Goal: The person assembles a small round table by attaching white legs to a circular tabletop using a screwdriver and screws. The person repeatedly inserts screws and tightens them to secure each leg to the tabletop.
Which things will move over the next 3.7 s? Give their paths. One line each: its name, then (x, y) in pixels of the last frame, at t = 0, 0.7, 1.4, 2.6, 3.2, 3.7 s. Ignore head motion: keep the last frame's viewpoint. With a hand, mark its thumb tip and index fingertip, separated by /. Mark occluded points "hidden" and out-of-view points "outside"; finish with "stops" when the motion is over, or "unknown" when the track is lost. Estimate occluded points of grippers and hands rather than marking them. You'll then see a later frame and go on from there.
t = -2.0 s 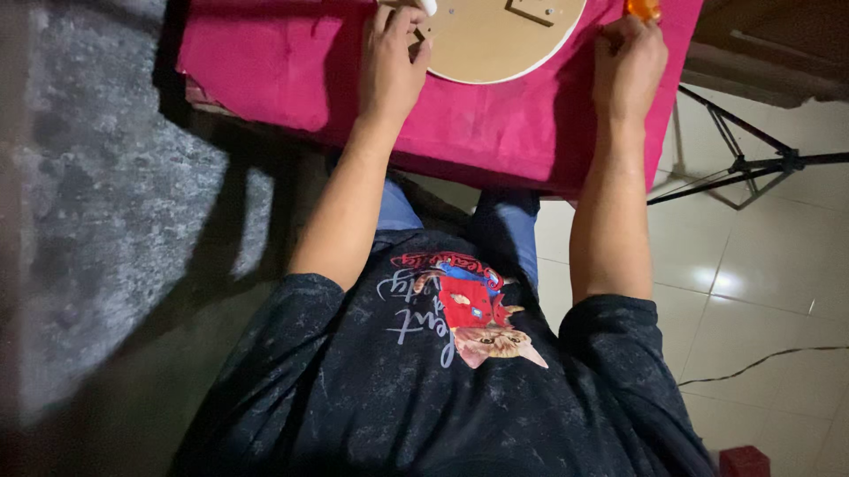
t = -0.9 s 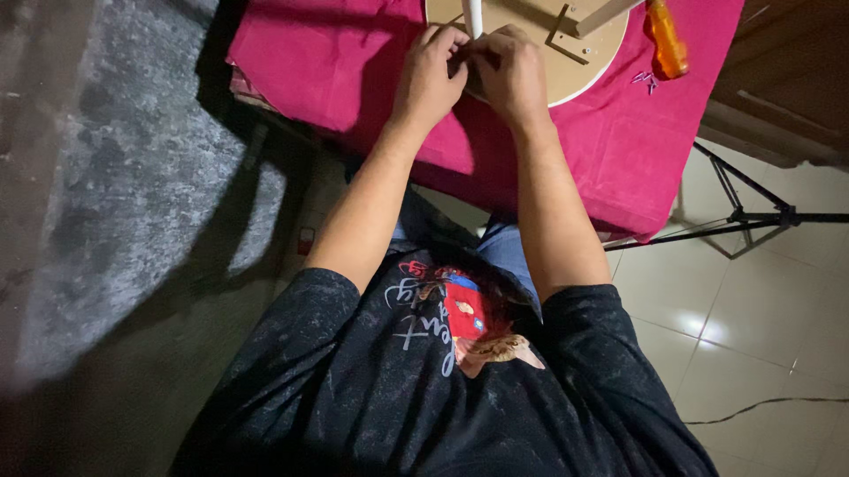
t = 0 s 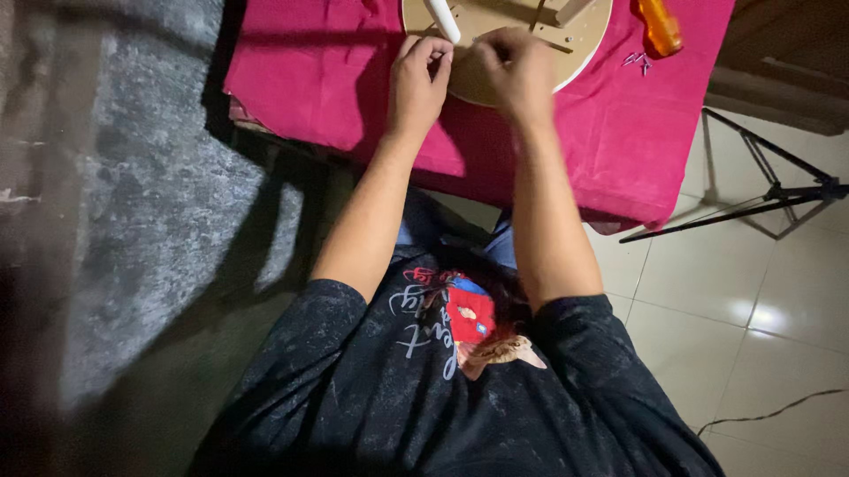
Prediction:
orange-handled screwdriver: (653, 13) (653, 13) (729, 35) (465, 28) stops
right hand: (481, 48)/(482, 44) (670, 44)/(687, 35) (739, 64)/(760, 44) (489, 20)/(489, 18) (501, 26)/(486, 15) (491, 30)/(476, 20)

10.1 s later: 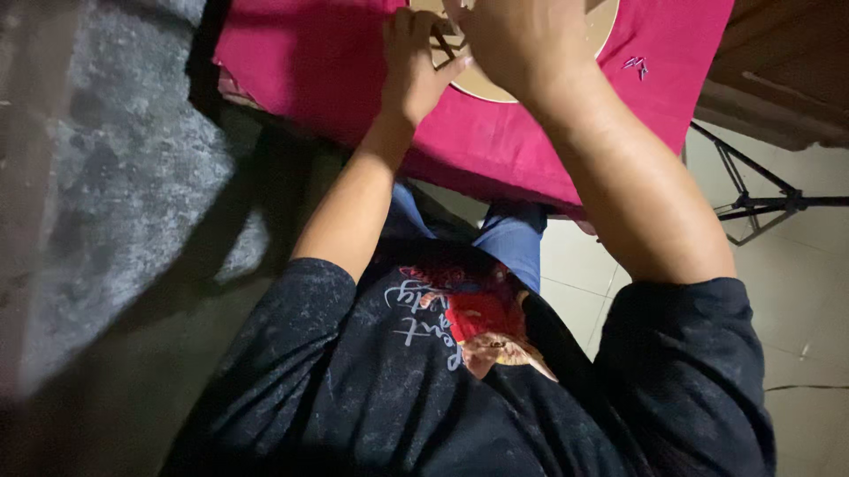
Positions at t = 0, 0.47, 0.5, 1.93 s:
left hand: (466, 53)/(444, 19) (473, 55)/(453, 25) (474, 55)/(451, 25) (461, 5)/outside

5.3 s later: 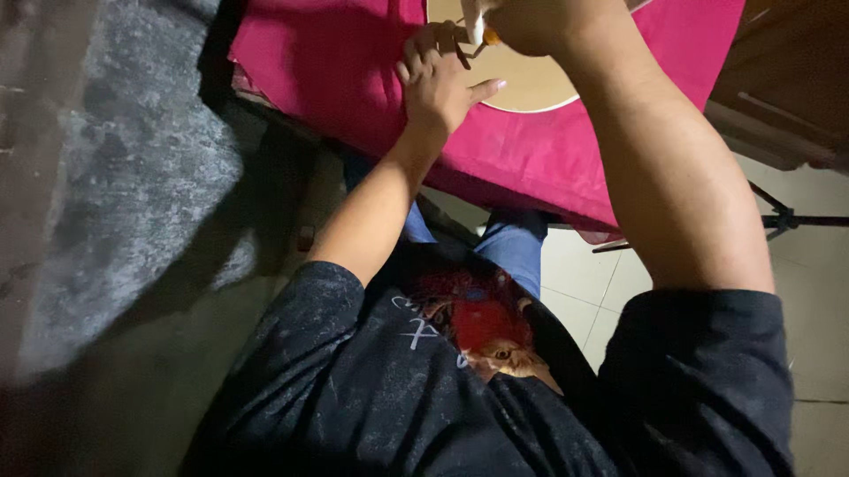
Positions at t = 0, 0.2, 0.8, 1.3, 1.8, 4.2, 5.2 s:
orange-handled screwdriver: hidden hidden (507, 24) (600, 87) (594, 120) (630, 104) (630, 104)
small round table with white legs: (523, 66) (523, 66) (523, 66) (523, 66) (537, 21) (492, 9) (494, 15)
left hand: (498, 86)/(457, 30) (496, 84)/(448, 25) (495, 74)/(438, 12) (493, 68)/(441, 17) (486, 13)/outside outside (504, 125)/(495, 112)

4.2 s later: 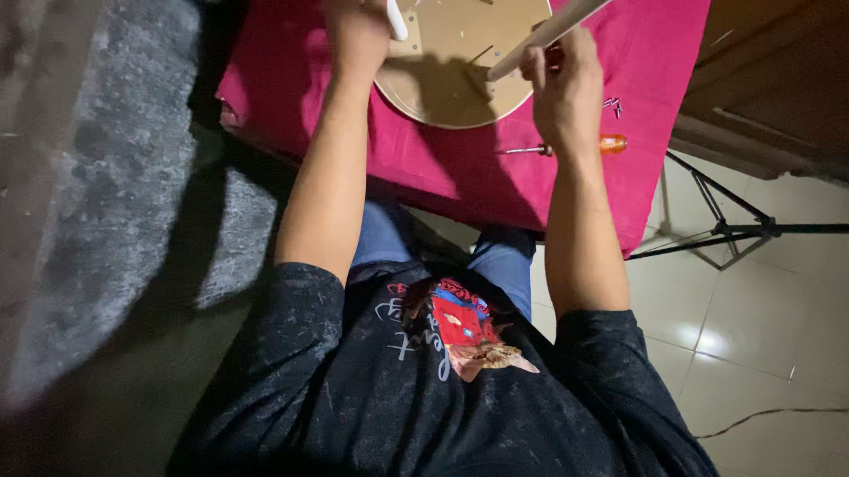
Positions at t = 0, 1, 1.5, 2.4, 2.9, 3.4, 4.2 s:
small round table with white legs: (459, 45) (461, 50) (449, 45) (450, 49) (440, 47) stops
small metal screw: hidden hidden hidden (601, 84) hidden hidden (499, 32)
left hand: outside (478, 150)/(468, 139) (501, 52)/outside (497, 68)/(488, 19) (477, 75)/(483, 25) (481, 74)/(491, 26) (481, 63)/(490, 26)
right hand: (536, 45)/(544, 35) (652, 90)/(653, 76) (607, 97)/(614, 80) (606, 84)/(612, 75) (507, 32)/(512, 22) (508, 37)/(504, 24) (508, 39)/(511, 28)

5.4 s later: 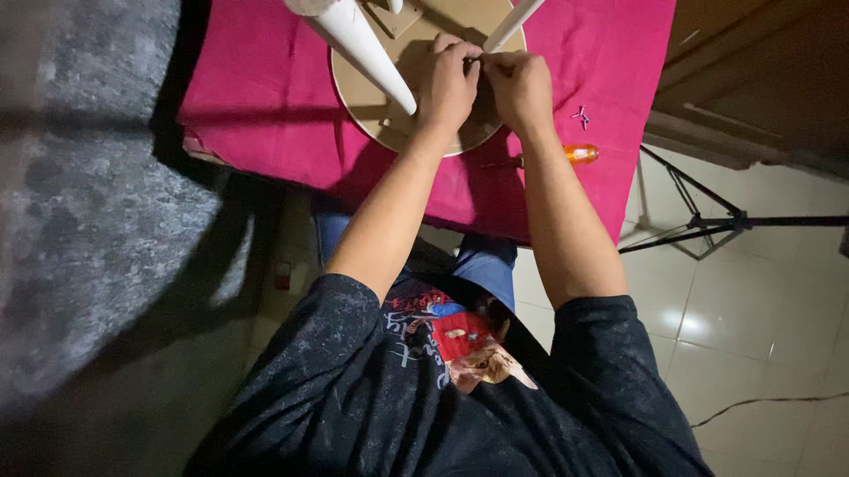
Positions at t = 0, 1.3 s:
orange-handled screwdriver: (570, 156) (573, 108)
right hand: (490, 66)/(488, 55) (593, 119)/(603, 101)

